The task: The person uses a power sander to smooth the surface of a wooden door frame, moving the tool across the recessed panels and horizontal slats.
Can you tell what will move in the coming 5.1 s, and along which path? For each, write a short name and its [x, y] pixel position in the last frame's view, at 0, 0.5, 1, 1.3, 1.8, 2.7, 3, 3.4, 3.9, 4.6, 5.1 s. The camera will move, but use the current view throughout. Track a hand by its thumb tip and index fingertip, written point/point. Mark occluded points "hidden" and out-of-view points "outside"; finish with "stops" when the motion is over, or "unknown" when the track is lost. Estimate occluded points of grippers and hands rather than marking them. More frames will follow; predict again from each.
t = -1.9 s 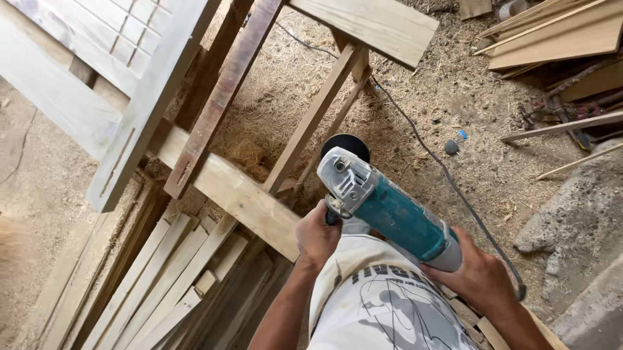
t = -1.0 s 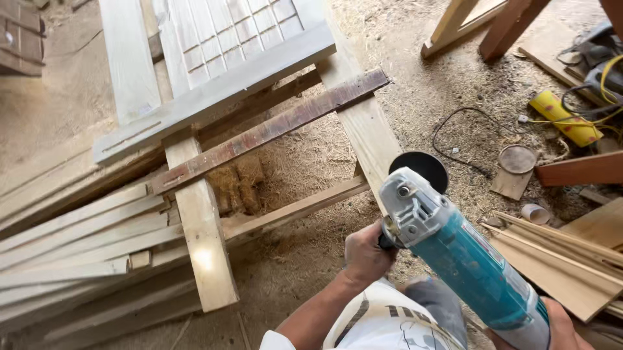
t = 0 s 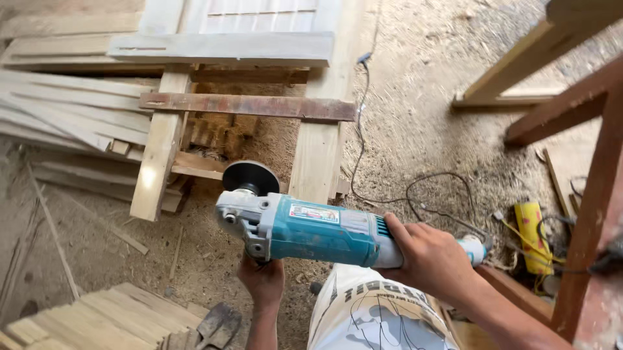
teal and grey power sander: [326, 233] [310, 116] [325, 58] outside outside outside outside outside outside outside outside
left hand: [276, 245]/[268, 237] [284, 153]/[281, 154] [307, 109]/[296, 109] [341, 49]/[330, 52] outside outside outside outside outside outside outside
right hand: [378, 275]/[386, 213] [375, 109]/[351, 58] [379, 25]/outside outside outside outside outside outside outside outside outside

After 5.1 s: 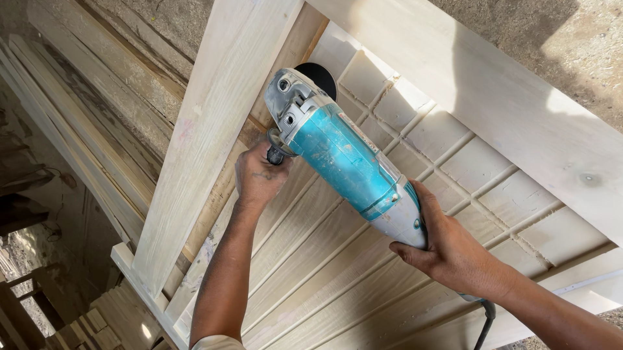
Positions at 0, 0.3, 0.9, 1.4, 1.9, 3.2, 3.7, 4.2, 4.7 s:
teal and grey power sander: [346, 160] [348, 153] [355, 139] [349, 149] [351, 136] [338, 138] [356, 121] [345, 132] [372, 130]
left hand: [290, 157]/[283, 152] [293, 149]/[288, 138] [296, 135]/[294, 124] [293, 148]/[290, 141] [294, 138]/[291, 134] [283, 140]/[280, 136] [297, 124]/[294, 111] [289, 138]/[285, 127] [307, 131]/[302, 122]
right hand: [391, 249]/[408, 183] [391, 242]/[413, 175] [394, 227]/[419, 162] [385, 232]/[405, 171] [389, 223]/[415, 163] [370, 218]/[388, 162] [386, 205]/[427, 154] [377, 214]/[406, 161] [407, 222]/[433, 162]

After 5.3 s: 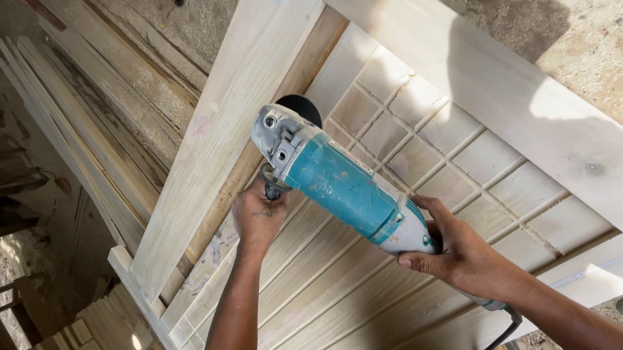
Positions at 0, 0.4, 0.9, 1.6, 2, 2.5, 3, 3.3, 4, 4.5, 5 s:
teal and grey power sander: [343, 187] [340, 196] [343, 207] [356, 175] [361, 131] [365, 118] [357, 123] [359, 126] [369, 119] [364, 119] [377, 111]
left hand: [285, 185]/[276, 184] [285, 199]/[278, 195] [288, 209]/[280, 203] [301, 179]/[293, 170] [306, 134]/[301, 121] [306, 122]/[304, 107] [303, 129]/[300, 121] [306, 131]/[302, 123] [312, 127]/[310, 121] [309, 127]/[307, 121] [317, 119]/[312, 114]
right hand: [396, 252]/[405, 196] [391, 275]/[412, 220] [395, 283]/[405, 221] [421, 270]/[440, 237] [416, 223]/[435, 191] [420, 207]/[439, 178] [414, 209]/[434, 180] [419, 210]/[439, 182] [432, 204]/[455, 182] [426, 201]/[450, 179] [441, 202]/[467, 179]

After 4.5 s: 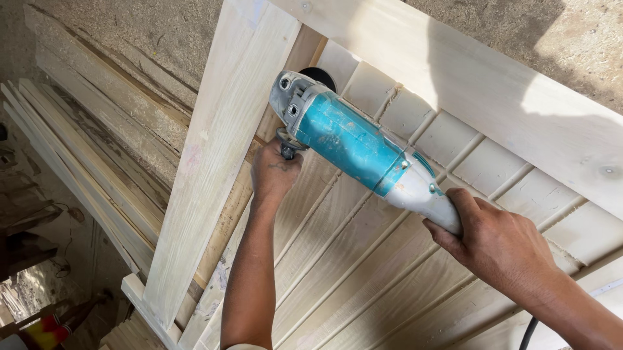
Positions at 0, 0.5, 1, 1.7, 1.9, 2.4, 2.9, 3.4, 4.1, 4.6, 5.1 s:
teal and grey power sander: [353, 144] [366, 134] [369, 124] [359, 153] [384, 132] [410, 104] [336, 173] [341, 185] [312, 216] [287, 255] [335, 206]
left hand: [299, 156]/[297, 150] [306, 147]/[301, 141] [306, 140]/[302, 133] [299, 168]/[296, 163] [316, 148]/[312, 141] [331, 118]/[323, 105] [287, 191]/[283, 187] [293, 202]/[287, 197] [274, 228]/[269, 220] [243, 265]/[245, 254] [267, 198]/[278, 209]
right hand: [427, 228]/[451, 201] [444, 227]/[469, 199] [440, 219]/[469, 193] [431, 237]/[456, 212] [461, 228]/[486, 201] [481, 201]/[509, 180] [406, 247]/[428, 221] [412, 256]/[435, 229] [371, 286]/[383, 260] [346, 312]/[353, 283] [393, 283]/[412, 258]

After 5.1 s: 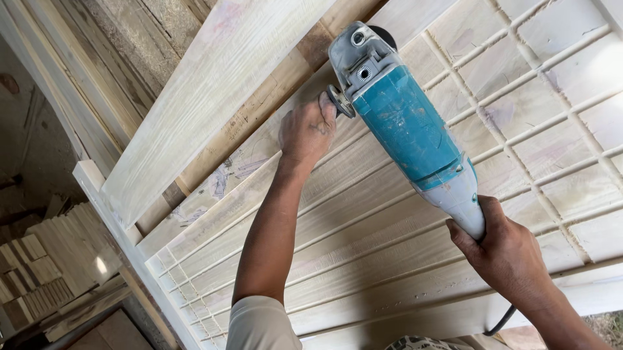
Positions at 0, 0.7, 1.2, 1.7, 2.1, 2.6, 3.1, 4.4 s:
teal and grey power sander: [409, 128] [352, 175] [336, 180] [375, 157] [385, 128] [296, 195] [354, 143] [350, 152]
left hand: [326, 98]/[326, 119] [290, 170]/[287, 160] [288, 179]/[280, 170] [317, 150]/[307, 140] [323, 123]/[311, 113] [257, 197]/[247, 186] [300, 144]/[288, 133] [295, 154]/[285, 143]
right hand: [448, 227]/[475, 206] [403, 254]/[419, 226] [389, 258]/[403, 228] [423, 241]/[444, 217] [430, 222]/[452, 207] [348, 257]/[359, 234] [409, 226]/[429, 206] [404, 230]/[423, 213]

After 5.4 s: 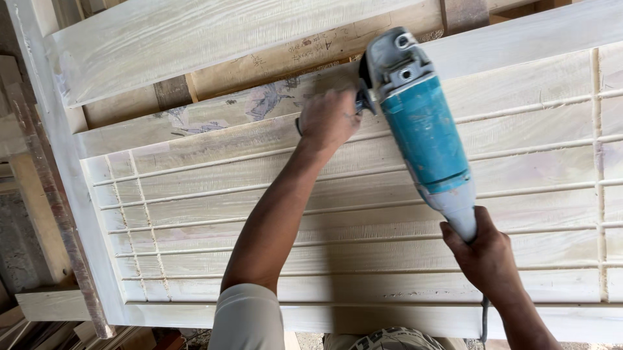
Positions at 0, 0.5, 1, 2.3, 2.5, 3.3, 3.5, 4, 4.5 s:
teal and grey power sander: [424, 134] [352, 151] [474, 138] [440, 143] [425, 144] [410, 139] [369, 150] [398, 143] [438, 134]
left hand: [361, 118]/[350, 100] [299, 137]/[292, 125] [408, 111]/[401, 96] [383, 112]/[378, 97] [372, 117]/[366, 106] [353, 116]/[348, 97] [313, 131]/[308, 118] [341, 121]/[335, 109] [372, 104]/[367, 94]
right hand: [445, 230]/[462, 227] [386, 233]/[401, 221] [483, 237]/[503, 227] [455, 239]/[472, 226] [450, 240]/[465, 220] [426, 234]/[445, 224] [395, 239]/[410, 227] [420, 235]/[438, 225] [442, 227]/[457, 229]

